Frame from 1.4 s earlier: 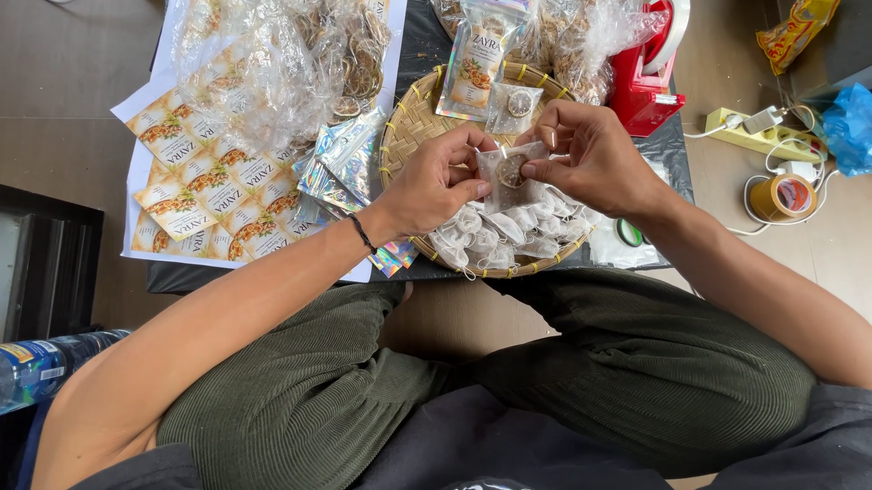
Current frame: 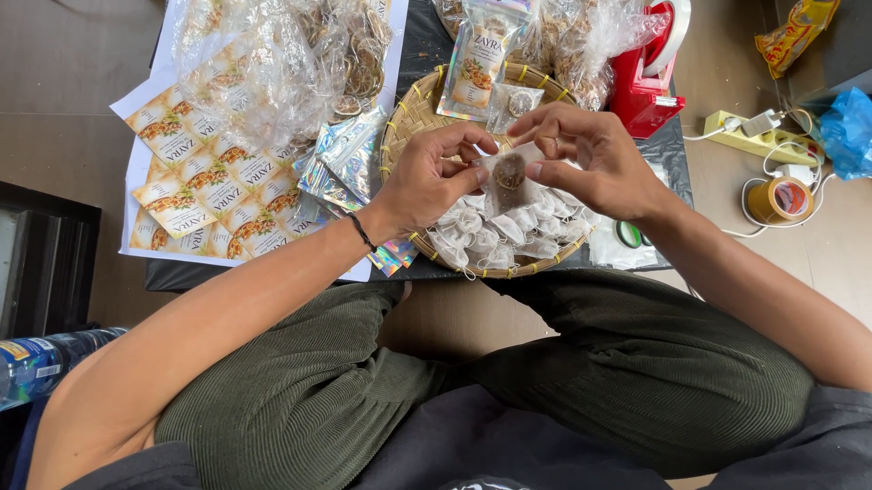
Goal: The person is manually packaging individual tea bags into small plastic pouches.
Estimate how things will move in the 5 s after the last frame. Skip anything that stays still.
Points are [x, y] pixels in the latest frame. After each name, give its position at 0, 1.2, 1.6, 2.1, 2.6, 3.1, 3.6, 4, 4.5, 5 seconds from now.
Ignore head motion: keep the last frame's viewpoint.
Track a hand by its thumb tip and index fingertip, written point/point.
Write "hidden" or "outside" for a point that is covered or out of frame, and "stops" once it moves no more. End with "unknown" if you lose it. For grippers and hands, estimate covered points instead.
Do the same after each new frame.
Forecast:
left hand: [487, 166]/[498, 145] [487, 167]/[500, 147] [487, 165]/[500, 146] [488, 163]/[501, 145] [489, 163]/[502, 146] [491, 165]/[505, 147] [491, 167]/[500, 144] [496, 179]/[498, 147] stops
right hand: [526, 169]/[552, 164] [509, 186]/[530, 194] [509, 180]/[529, 193] [511, 175]/[528, 190] [510, 175]/[530, 189] [510, 176]/[530, 187] [512, 176]/[529, 186] [511, 176]/[528, 188] [531, 178]/[547, 186] [543, 176]/[547, 182]

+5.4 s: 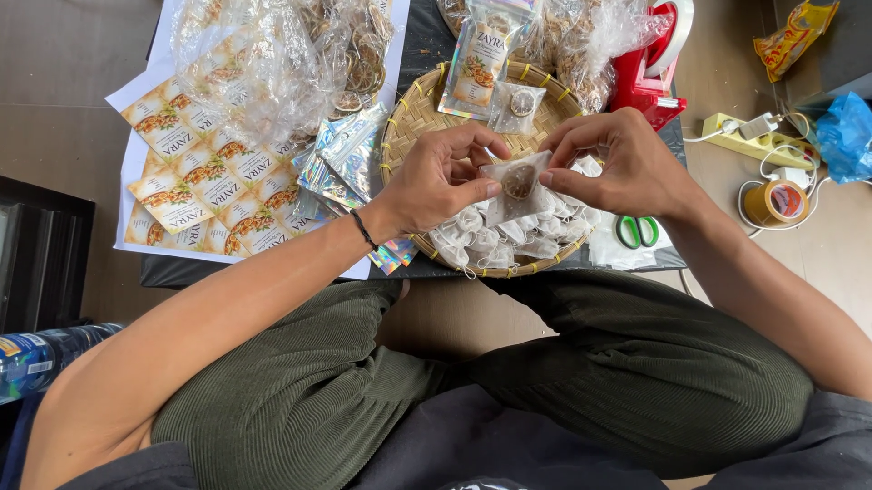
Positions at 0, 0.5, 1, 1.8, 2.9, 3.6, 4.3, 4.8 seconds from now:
right hand: [549, 176]/[551, 181] [546, 180]/[551, 183] [542, 183]/[546, 179] [536, 181]/[545, 166] [533, 193]/[542, 177] [541, 186]/[539, 169] [534, 184]/[532, 181] [528, 192]/[527, 187]

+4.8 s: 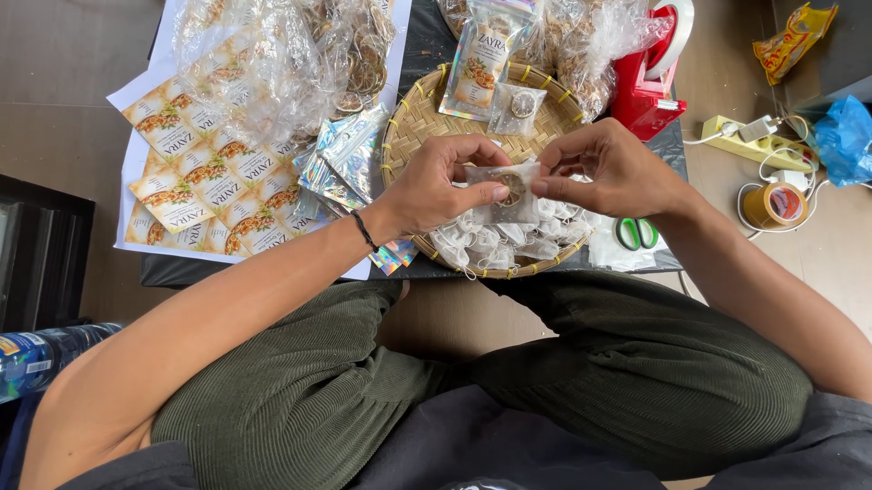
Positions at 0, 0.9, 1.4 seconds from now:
small clear pouch with tea bag and dried citrus slice: [507, 192] [540, 120] [542, 123]
left hand: [506, 185]/[509, 160] [588, 300]/[659, 303] [621, 444]/[662, 419]
right hand: [530, 193]/[528, 188] [564, 116]/[561, 121] [576, 107]/[578, 82]

